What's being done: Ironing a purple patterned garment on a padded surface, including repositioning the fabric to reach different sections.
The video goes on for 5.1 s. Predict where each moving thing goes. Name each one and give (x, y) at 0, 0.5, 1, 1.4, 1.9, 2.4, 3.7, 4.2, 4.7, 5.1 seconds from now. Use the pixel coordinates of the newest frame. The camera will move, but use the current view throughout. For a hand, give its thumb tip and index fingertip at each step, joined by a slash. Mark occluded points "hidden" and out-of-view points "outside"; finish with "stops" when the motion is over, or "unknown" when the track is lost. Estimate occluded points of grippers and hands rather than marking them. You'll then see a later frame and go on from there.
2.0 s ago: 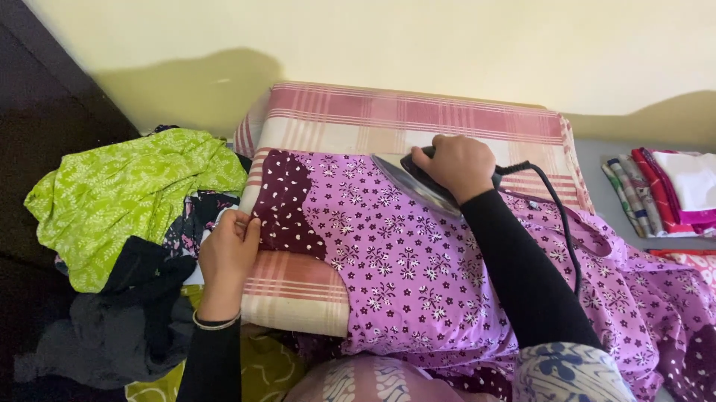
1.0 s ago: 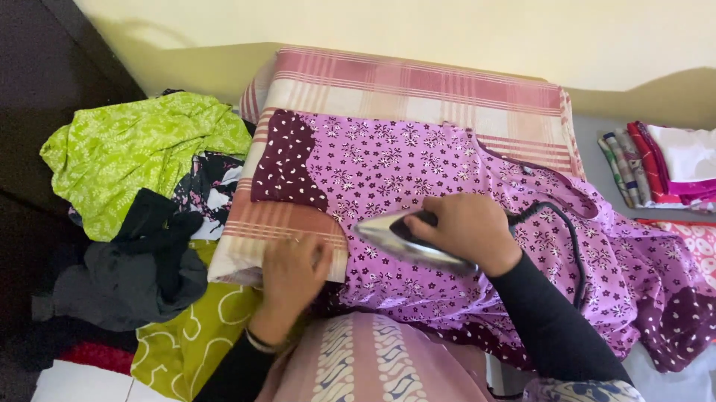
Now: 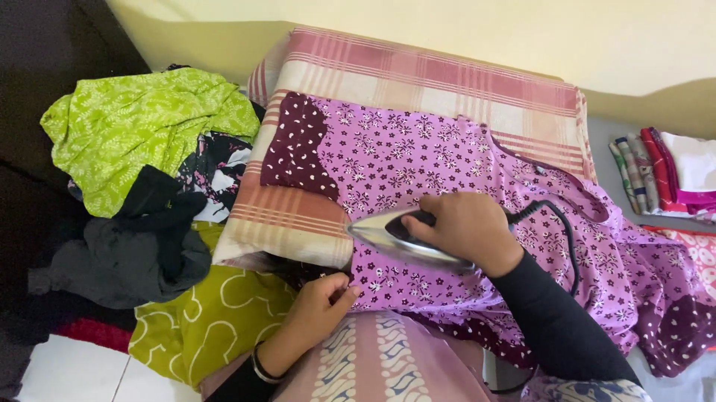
black and silver iron: (411, 237) (394, 231) (391, 250) (421, 232) (449, 156) (464, 106) (586, 61) stops
purple floral garment: (453, 207) (457, 208) (467, 207) (479, 206) (479, 206) (479, 206) (457, 206) (449, 222) (404, 160) (395, 148)
left hand: (356, 292)/(347, 301) (355, 303)/(340, 313) (355, 308)/(339, 314) (369, 255)/(359, 257) (382, 169)/(370, 159) (356, 120)/(351, 108) (326, 109)/(310, 93) (297, 133)/(297, 124) outside outside
right hand: (408, 221)/(436, 213) (392, 208)/(416, 206) (387, 238)/(413, 224) (422, 208)/(451, 210) (455, 118)/(476, 132) (479, 70)/(491, 84) (506, 99)/(510, 98) (492, 165)/(496, 154) (475, 54)/(477, 50) (430, 43)/(433, 41)

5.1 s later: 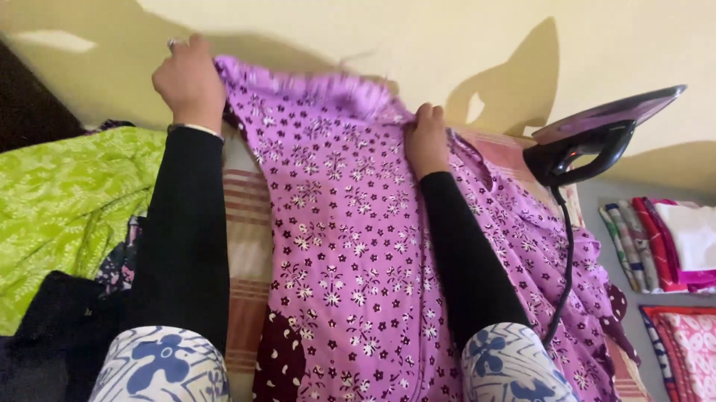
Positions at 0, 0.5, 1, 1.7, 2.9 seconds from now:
purple floral garment: (375, 246) (392, 280) (421, 302) (394, 303) (378, 259)
left hand: (199, 52)/(194, 48) (265, 196)/(245, 220) (272, 375)/(258, 373) (198, 338)/(192, 313) (271, 136)/(262, 132)
right hand: (413, 122)/(417, 119) (483, 204)/(484, 201) outside/(588, 387) (606, 340)/(617, 335) (471, 148)/(473, 144)

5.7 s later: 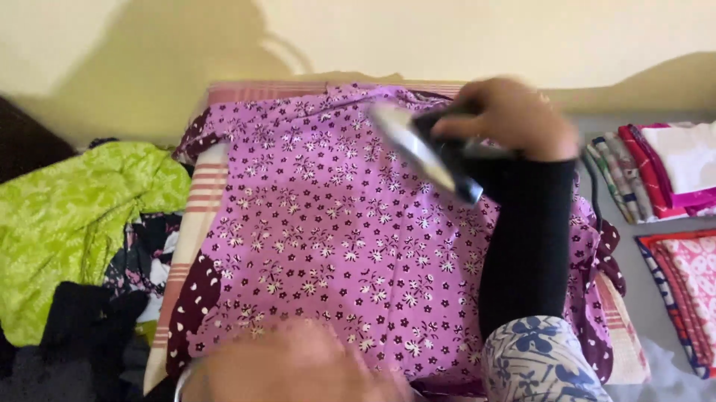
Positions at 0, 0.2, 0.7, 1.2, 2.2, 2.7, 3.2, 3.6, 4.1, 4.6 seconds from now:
black and silver iron: (434, 151) (413, 181) (427, 143) (375, 168) (328, 165) (368, 284) (384, 267) (418, 196) (441, 141) (438, 133)
purple floral garment: (375, 240) (375, 240) (370, 250) (362, 248) (342, 247) (367, 230) (373, 236) (369, 252) (365, 245) (364, 241)
left hand: (439, 304)/(464, 357) (282, 139)/(278, 119) (266, 142)/(240, 150) (227, 121)/(233, 141) (220, 134)/(220, 141) (226, 135)/(223, 141) (231, 135)/(227, 152) stops
right hand: (454, 113)/(461, 101) (399, 171)/(416, 160) (415, 114)/(438, 112) (348, 150)/(368, 137) (281, 147)/(313, 139) (326, 288)/(355, 277) (367, 250)/(401, 250) (403, 166)/(432, 177) (432, 100)/(457, 116) (429, 91)/(449, 108)

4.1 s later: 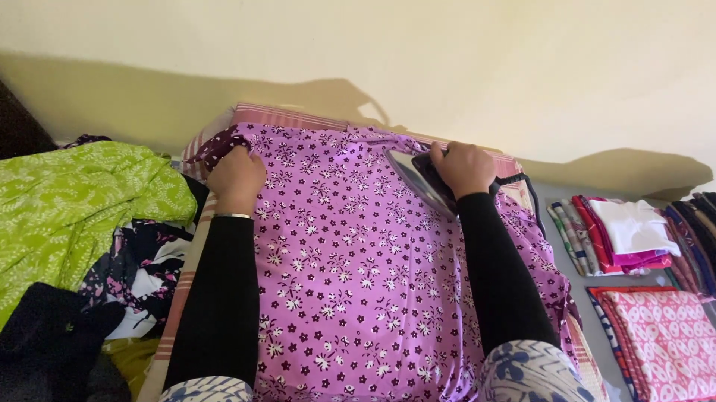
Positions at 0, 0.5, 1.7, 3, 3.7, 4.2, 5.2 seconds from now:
black and silver iron: (426, 182) (426, 175) (424, 171) (379, 191) (321, 191) (286, 195) (289, 224)
purple floral garment: (375, 262) (374, 260) (373, 258) (375, 259) (372, 259) (381, 260) (386, 287)
left hand: (252, 157)/(247, 163) (254, 155)/(246, 163) (252, 157)/(246, 164) (247, 151)/(243, 153) (242, 145)/(238, 146) (239, 144)/(238, 147) (236, 255)/(222, 250)
right hand: (433, 147)/(449, 162) (432, 139)/(444, 155) (433, 138)/(445, 153) (376, 161)/(390, 167) (314, 159)/(335, 168) (272, 156)/(300, 169) (271, 184)/(304, 194)

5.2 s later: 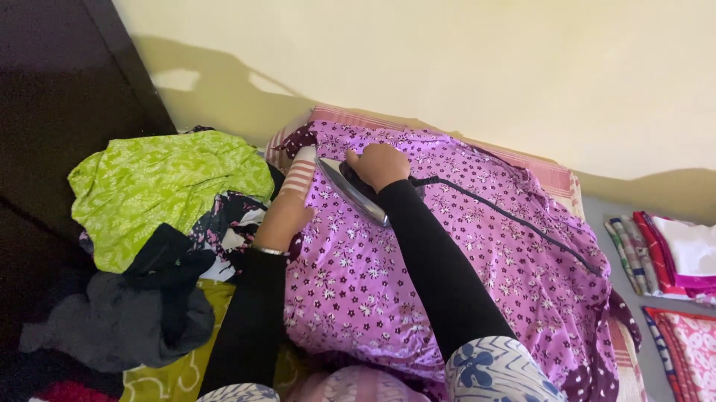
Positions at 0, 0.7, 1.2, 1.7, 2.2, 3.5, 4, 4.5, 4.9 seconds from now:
black and silver iron: (356, 188) (357, 235) (353, 247) (357, 258) (389, 247) (480, 185) (466, 219) (445, 299) (432, 296)
purple floral garment: (431, 257) (437, 286) (434, 284) (432, 285) (439, 284) (425, 259) (430, 258) (430, 261) (427, 248)
left hand: (312, 208)/(301, 205) (281, 270)/(268, 265) (267, 273)/(267, 282) (256, 287)/(257, 306) (256, 291)/(256, 299) (319, 152)/(325, 153) (328, 168)/(308, 161) (320, 171)/(308, 171) (330, 175)/(311, 178)
right hand: (347, 151)/(369, 166) (348, 199)/(372, 213) (344, 212)/(367, 221) (344, 229)/(365, 227) (378, 219)/(398, 222) (486, 153)/(500, 169) (465, 191)/(479, 200) (445, 274)/(466, 283) (438, 272)/(463, 284)

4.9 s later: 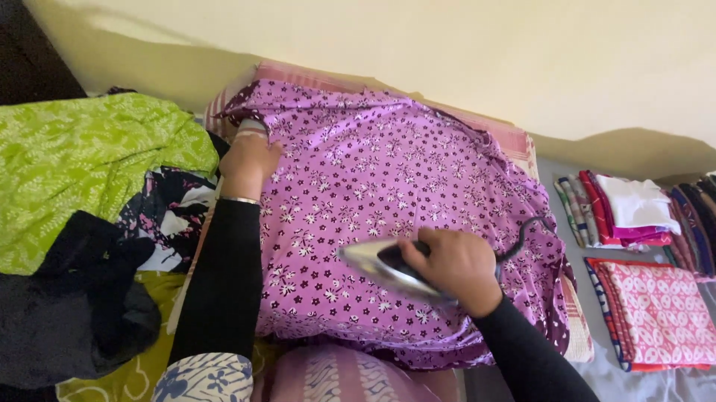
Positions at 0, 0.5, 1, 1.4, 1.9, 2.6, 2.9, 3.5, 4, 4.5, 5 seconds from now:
black and silver iron: (399, 269) (395, 193) (394, 162) (391, 198) (377, 273) (342, 210) (326, 178) (329, 197) (356, 282) (396, 250) (417, 179)
left hand: (282, 141)/(260, 146) (268, 129)/(260, 133) (266, 130)/(261, 136) (265, 129)/(260, 137) (261, 130)/(258, 136) (264, 124)/(264, 129) (264, 122)/(263, 125) (264, 124)/(262, 127) (262, 125)/(259, 126) (322, 157)/(321, 154) (345, 181)/(350, 164)
right hand: (405, 245)/(430, 254) (394, 161)/(415, 175) (396, 128)/(416, 144) (392, 165)/(411, 178) (380, 249)/(403, 257) (335, 173)/(363, 186) (318, 141)/(347, 155) (319, 159)/(346, 172) (361, 260)/(390, 265) (402, 218)/(425, 231) (425, 143)/(441, 159)

